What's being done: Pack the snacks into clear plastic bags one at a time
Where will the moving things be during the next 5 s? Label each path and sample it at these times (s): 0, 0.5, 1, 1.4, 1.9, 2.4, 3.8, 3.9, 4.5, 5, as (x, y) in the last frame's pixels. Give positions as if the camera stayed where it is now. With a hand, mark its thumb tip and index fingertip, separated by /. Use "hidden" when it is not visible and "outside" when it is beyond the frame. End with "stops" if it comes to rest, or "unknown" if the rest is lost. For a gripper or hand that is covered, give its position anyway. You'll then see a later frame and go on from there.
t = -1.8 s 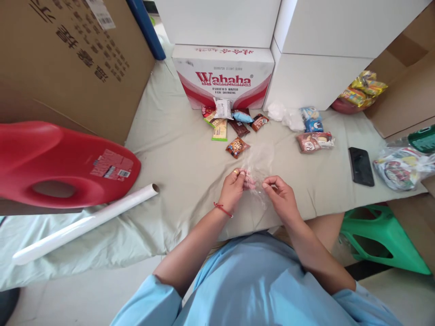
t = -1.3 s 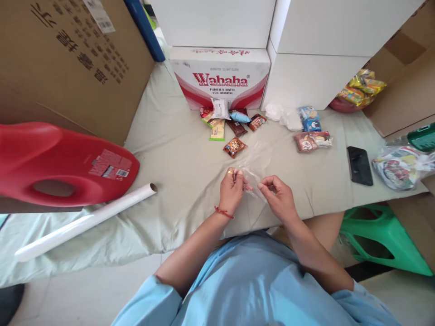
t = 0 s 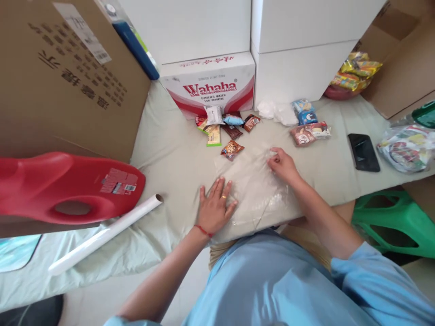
clear plastic wrap sheet: (253, 186) (247, 188) (253, 184) (254, 186) (253, 194) (249, 195) stops
light blue snack packet: (233, 120) (233, 120) (233, 120) (233, 116) (243, 181) (247, 178) (253, 184) (253, 184) (247, 186) (250, 187)
left hand: (234, 200)/(232, 182) (229, 188)/(228, 173) (232, 191)/(227, 173) (232, 192)/(227, 173) (232, 191)/(227, 173) (233, 191)/(228, 173) (212, 220)/(225, 206) (211, 219)/(223, 208) (228, 205)/(229, 189) (225, 240)/(227, 223)
right hand: (266, 160)/(267, 149) (262, 180)/(258, 163) (286, 148)/(284, 140) (237, 117)/(239, 117) (248, 164)/(248, 162) (252, 180)/(240, 172) (290, 211)/(282, 210) (289, 212)/(279, 205) (253, 189)/(244, 181) (286, 222)/(278, 210)

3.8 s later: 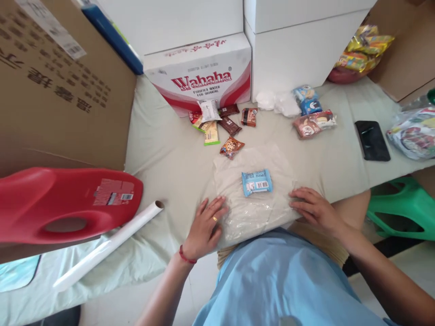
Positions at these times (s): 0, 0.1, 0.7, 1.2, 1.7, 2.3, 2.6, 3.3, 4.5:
clear plastic wrap sheet: (254, 196) (254, 195) (251, 199) (253, 197) (256, 177) (253, 171) (256, 171) (254, 181) (263, 182)
left hand: (217, 223)/(229, 208) (216, 222)/(227, 210) (232, 206)/(232, 189) (233, 243)/(233, 225) (224, 182)/(220, 185) (212, 170)/(210, 170) (243, 191)/(249, 186) (248, 188)/(254, 181) (253, 185)/(256, 183)
right hand: (298, 209)/(289, 208) (298, 210)/(287, 204) (258, 188)/(247, 181) (294, 220)/(285, 208) (286, 174)/(281, 176) (253, 179)/(246, 178) (253, 179)/(245, 178) (253, 163)/(247, 163) (256, 200)/(248, 199)

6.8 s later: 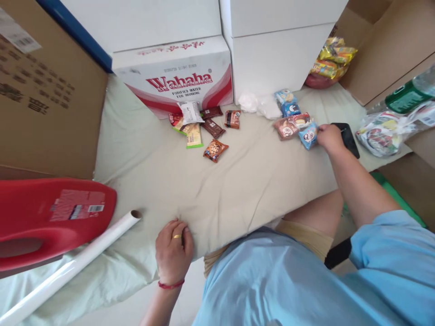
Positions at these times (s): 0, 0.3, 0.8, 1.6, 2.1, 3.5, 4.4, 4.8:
clear plastic wrap sheet: (268, 106) (268, 106) (257, 104) (262, 196) (257, 190) (253, 199) (248, 176) (265, 165)
left hand: (186, 229)/(188, 224) (184, 231)/(187, 226) (184, 233)/(188, 227) (251, 197)/(248, 191) (253, 191)/(252, 197) (234, 186)/(235, 187) (238, 189)/(229, 179) (275, 166)/(259, 146)
right hand: (318, 135)/(314, 134) (309, 112)/(305, 109) (264, 100)/(265, 101) (265, 191)/(271, 199) (264, 202)/(264, 199) (276, 189)/(277, 194) (271, 163)/(274, 167) (273, 166)/(277, 173)

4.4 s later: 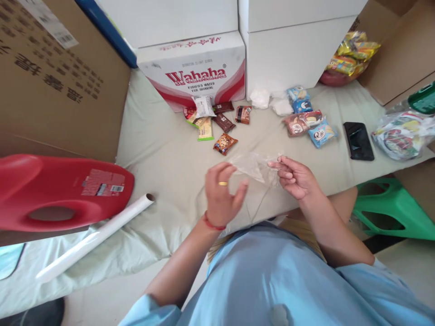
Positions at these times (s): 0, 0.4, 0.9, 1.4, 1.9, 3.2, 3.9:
clear plastic wrap sheet: (255, 168) (273, 157) (260, 156) (242, 160) (237, 161) (245, 164) (242, 171)
left hand: (244, 179)/(237, 169) (283, 159)/(268, 138) (241, 158)/(240, 169) (228, 178)/(223, 178) (214, 169)/(214, 174) (228, 181)/(223, 186) (207, 192)/(213, 204)
right hand: (278, 157)/(282, 162) (281, 157)/(285, 165) (285, 155)/(284, 147) (262, 157)/(260, 147) (256, 177)/(251, 178) (267, 170)/(272, 169) (266, 169)/(271, 162)

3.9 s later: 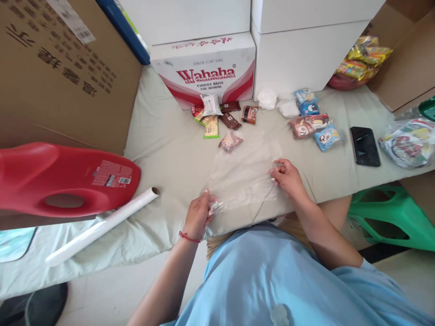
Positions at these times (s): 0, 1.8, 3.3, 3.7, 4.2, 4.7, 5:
clear plastic wrap sheet: (246, 170) (254, 187) (253, 179) (255, 180) (248, 181) (252, 183) (251, 185)
right hand: (270, 170)/(275, 162) (280, 187)/(282, 180) (287, 175)/(288, 168) (295, 170)/(297, 164) (262, 185)/(257, 174) (215, 109)/(227, 103) (209, 113)/(216, 97)

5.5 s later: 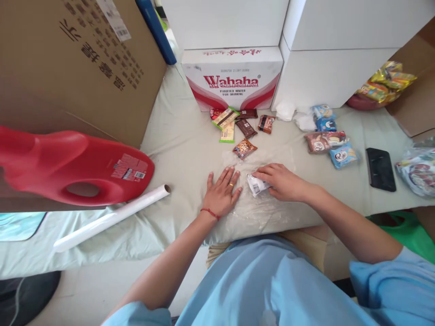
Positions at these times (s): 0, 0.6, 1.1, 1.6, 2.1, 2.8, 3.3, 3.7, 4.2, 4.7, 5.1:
clear plastic wrap sheet: (262, 195) (259, 192) (258, 192) (257, 182) (252, 179) (258, 179) (257, 184) (257, 187) (268, 184) stops
left hand: (240, 189)/(241, 172) (234, 188)/(236, 172) (237, 231)/(240, 216) (224, 189)/(224, 197) (216, 171)/(216, 178) (250, 191)/(256, 185) (243, 199)/(251, 196) (225, 174)/(221, 176) (255, 186)/(254, 184) (256, 199)/(264, 183) (255, 200)/(263, 185)
right hand: (270, 188)/(251, 175) (264, 191)/(256, 174) (295, 219)/(290, 213) (294, 187)/(289, 188) (262, 183)/(254, 179) (255, 159)/(256, 151) (262, 194)/(248, 191) (262, 196)/(248, 195) (262, 199)/(253, 199) (293, 182)/(294, 176) (279, 175)/(282, 177)

